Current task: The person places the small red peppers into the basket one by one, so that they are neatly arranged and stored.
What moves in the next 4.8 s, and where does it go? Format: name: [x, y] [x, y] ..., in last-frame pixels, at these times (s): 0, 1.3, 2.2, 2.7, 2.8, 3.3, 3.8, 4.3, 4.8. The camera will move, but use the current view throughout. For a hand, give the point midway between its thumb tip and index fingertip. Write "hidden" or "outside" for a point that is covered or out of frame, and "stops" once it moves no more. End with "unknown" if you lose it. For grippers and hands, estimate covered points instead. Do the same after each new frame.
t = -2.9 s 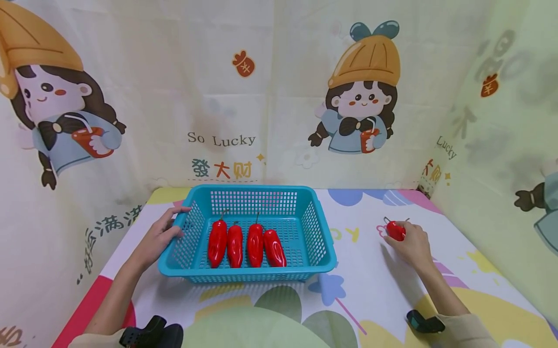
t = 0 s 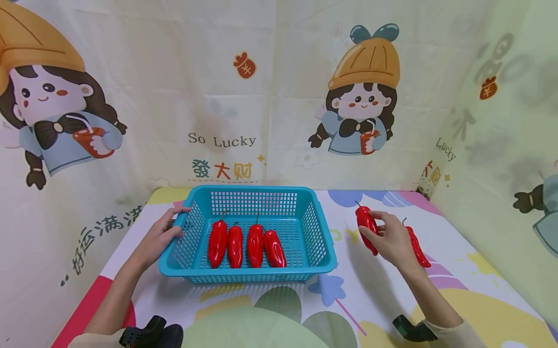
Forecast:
plump red pepper: [367, 227] [347, 221] [329, 217] [316, 223] [313, 224] [303, 230] [299, 233] [295, 235] [288, 246]
right hand: [368, 224] [348, 218] [330, 215] [314, 220] [311, 222] [299, 227] [294, 230] [289, 233] [282, 244]

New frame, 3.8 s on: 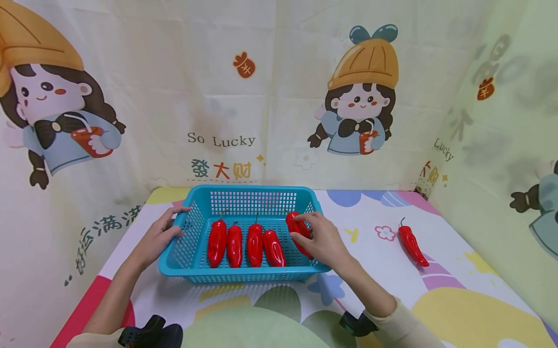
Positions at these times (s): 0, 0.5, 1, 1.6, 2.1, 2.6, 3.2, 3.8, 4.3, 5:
plump red pepper: [299, 233] [295, 235] [287, 245] stops
right hand: [293, 230] [288, 232] [282, 243] [283, 246] [283, 242] [290, 230] [303, 224] [317, 222] [329, 223] [336, 227]

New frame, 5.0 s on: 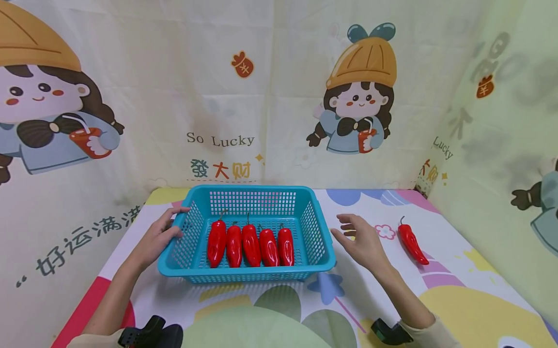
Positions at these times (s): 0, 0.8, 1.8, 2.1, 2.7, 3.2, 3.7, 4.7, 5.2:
right hand: [336, 226] [347, 228] [367, 227] [375, 225] [391, 224] [401, 226] [408, 232] [411, 238] [409, 234]

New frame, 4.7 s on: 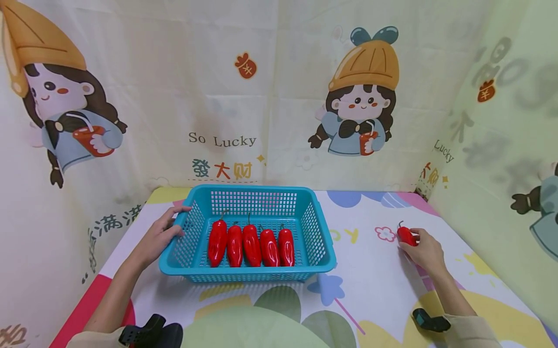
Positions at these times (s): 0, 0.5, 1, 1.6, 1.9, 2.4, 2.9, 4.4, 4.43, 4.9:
slender red pepper: [410, 241] [408, 237] [401, 232] [392, 225] [386, 223] [379, 220] [369, 215] [340, 215] [339, 216] [329, 215]
right hand: [411, 241] [409, 237] [402, 233] [391, 227] [387, 224] [380, 219] [370, 213] [339, 214] [339, 214] [329, 215]

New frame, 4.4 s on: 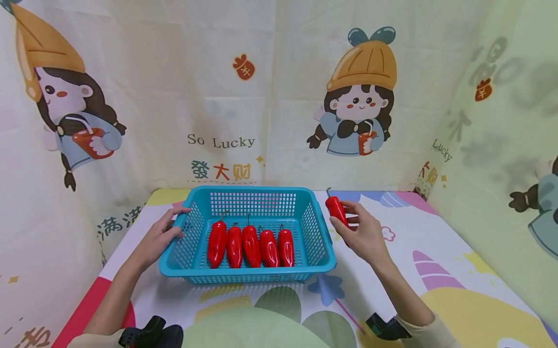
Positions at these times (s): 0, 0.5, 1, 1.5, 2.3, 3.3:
slender red pepper: [338, 216] [328, 215] [321, 220] [316, 225] [299, 243] [299, 243]
right hand: [338, 214] [328, 215] [320, 217] [314, 218] [315, 219] [326, 225]

